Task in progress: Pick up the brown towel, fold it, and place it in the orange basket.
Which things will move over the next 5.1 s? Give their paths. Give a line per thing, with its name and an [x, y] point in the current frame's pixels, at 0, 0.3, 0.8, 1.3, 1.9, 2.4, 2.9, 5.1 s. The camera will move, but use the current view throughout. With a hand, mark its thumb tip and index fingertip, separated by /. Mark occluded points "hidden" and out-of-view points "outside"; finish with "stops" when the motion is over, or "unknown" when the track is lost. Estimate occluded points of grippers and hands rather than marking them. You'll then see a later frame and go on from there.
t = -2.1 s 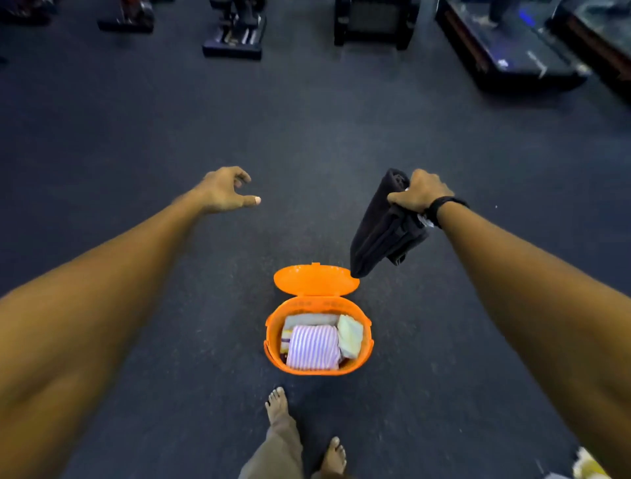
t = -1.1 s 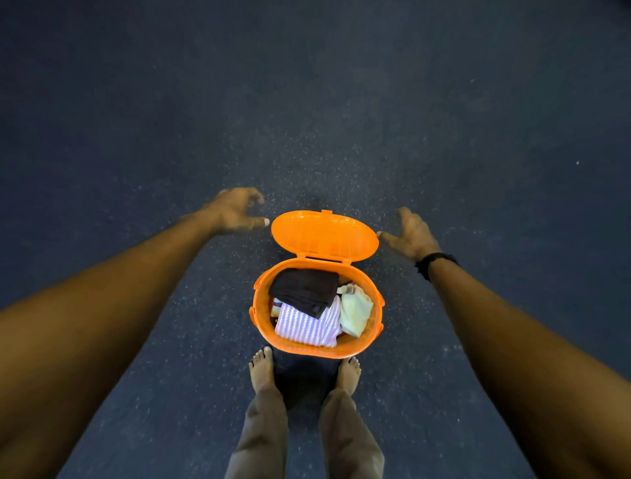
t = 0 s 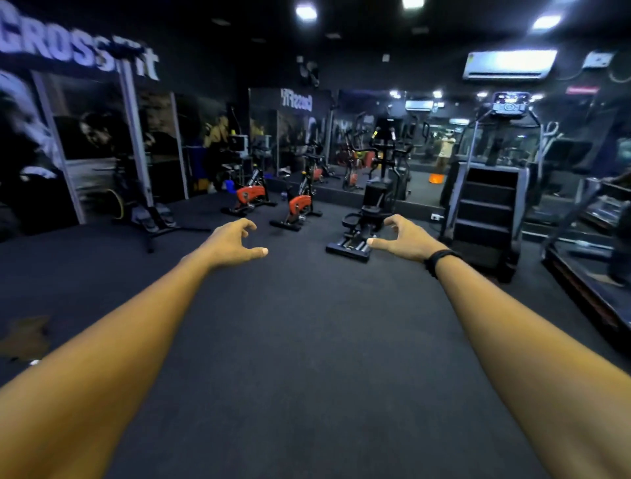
left hand: [269, 250]/[256, 227] [130, 249]/[115, 224] outside outside outside outside outside outside
right hand: [367, 239]/[384, 220] [232, 229]/[254, 207] outside outside outside outside outside [23, 297]/[25, 301]

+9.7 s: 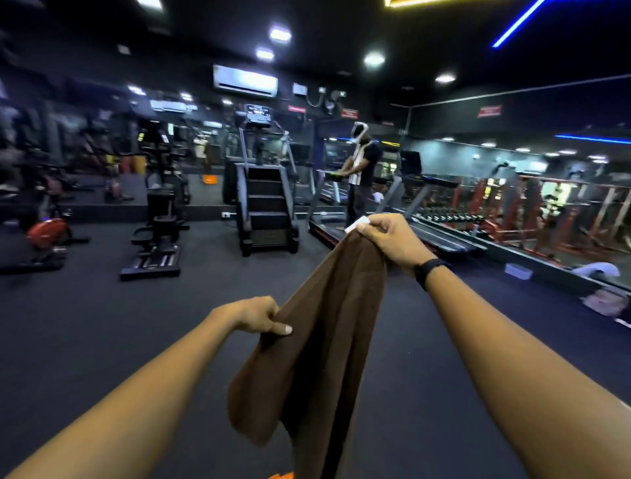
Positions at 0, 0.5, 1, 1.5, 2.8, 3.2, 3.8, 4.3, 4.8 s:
brown towel: [315, 351] [309, 364] [293, 339] [306, 350] [271, 376] [298, 365] [306, 380] [310, 350] [297, 384]
left hand: [291, 323]/[273, 334] [280, 257]/[292, 259] [240, 240]/[241, 253] [233, 286]/[225, 292] [220, 295]/[208, 291] [253, 273]/[238, 267] [261, 316]/[261, 318] [293, 304]/[270, 309] [254, 309]/[249, 309]
right hand: [358, 227]/[355, 238] [334, 274]/[330, 282] [330, 275]/[336, 276] [322, 263]/[329, 275] [300, 288]/[306, 274] [322, 265]/[313, 250] [318, 272]/[310, 273] [340, 279]/[321, 282] [324, 296]/[312, 298]

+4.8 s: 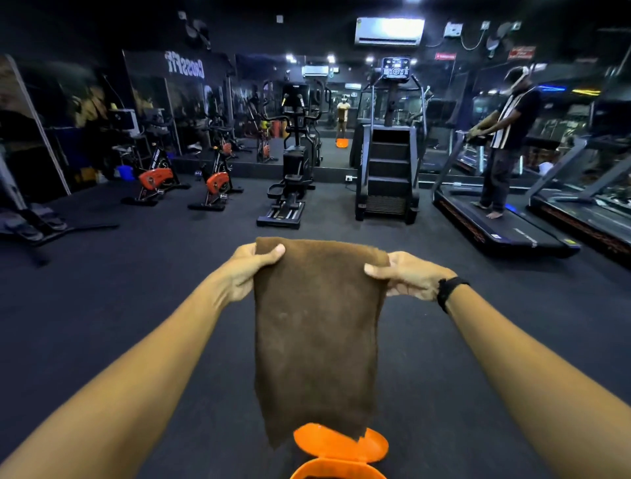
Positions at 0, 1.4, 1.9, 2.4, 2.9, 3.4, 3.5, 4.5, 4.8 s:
brown towel: [317, 336] [330, 338] [324, 284] [319, 313] [315, 307] [323, 310] [320, 304] [296, 282] [304, 270]
left hand: [290, 254]/[290, 255] [291, 275]/[283, 273] [304, 277]/[293, 269] [275, 263]/[265, 271] [283, 279]/[276, 265] [286, 268]/[271, 269] [287, 265]/[266, 273] [263, 240]/[269, 255] [265, 236]/[283, 256]
right hand: [365, 258]/[357, 258] [380, 276]/[385, 276] [361, 274]/[357, 268] [367, 276]/[369, 276] [357, 286]/[362, 278] [350, 265]/[359, 258] [346, 261]/[359, 250] [314, 303]/[317, 277] [334, 268]/[340, 259]

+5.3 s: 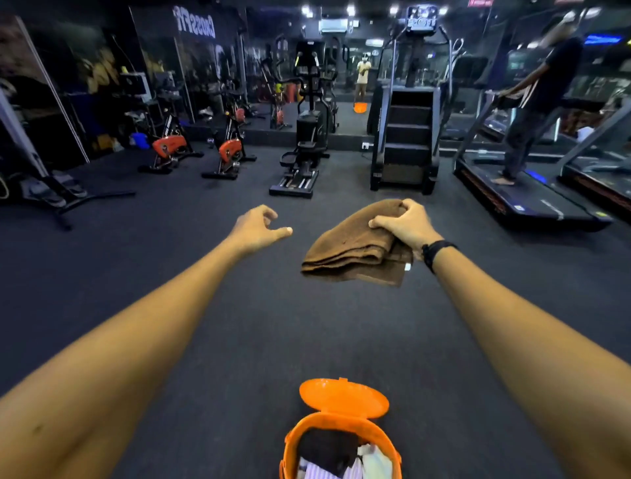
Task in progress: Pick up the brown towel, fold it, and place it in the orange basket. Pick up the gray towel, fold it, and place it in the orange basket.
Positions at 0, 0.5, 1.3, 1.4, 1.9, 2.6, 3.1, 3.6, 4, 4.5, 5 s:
brown towel: [363, 247] [369, 330] [323, 441] [328, 448] outside [331, 462] [331, 462] hidden hidden hidden hidden
left hand: [292, 228]/[275, 219] [307, 318]/[300, 308] [307, 432]/[303, 426] [312, 439]/[311, 431] outside/[320, 466] [327, 462]/[316, 452] [357, 312]/[345, 292] [394, 200]/[380, 179] [497, 214]/[492, 185] outside unknown
right hand: [364, 220]/[384, 211] [371, 310]/[391, 301] [346, 448]/[355, 430] [343, 453]/[350, 435] outside/[331, 467] [339, 460]/[345, 432] [400, 303]/[409, 281] [483, 210]/[502, 191] outside unknown

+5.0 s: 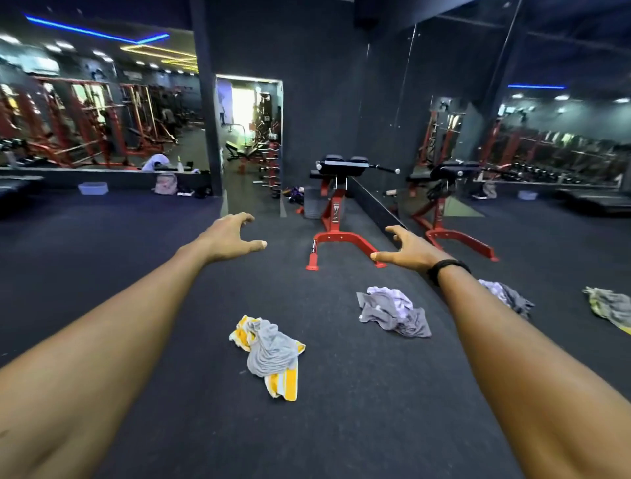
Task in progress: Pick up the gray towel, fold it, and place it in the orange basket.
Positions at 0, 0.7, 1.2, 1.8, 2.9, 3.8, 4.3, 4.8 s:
light gray towel: [270, 350] [270, 350] [270, 350] [270, 350] [263, 333] [259, 193] [243, 171] [167, 218]
left hand: [266, 244]/[252, 218] [263, 232]/[250, 218] [249, 217]/[239, 210] [252, 269]/[244, 267] [249, 316]/[243, 316] [208, 159]/[197, 148] [172, 142]/[150, 128] [64, 190]/[16, 179]
right hand: [370, 256]/[387, 228] [321, 234]/[330, 218] [292, 216]/[298, 208] [280, 275]/[282, 271] [269, 313]/[271, 313] [255, 142]/[254, 143] [219, 120]/[221, 123] [121, 143]/[119, 146]

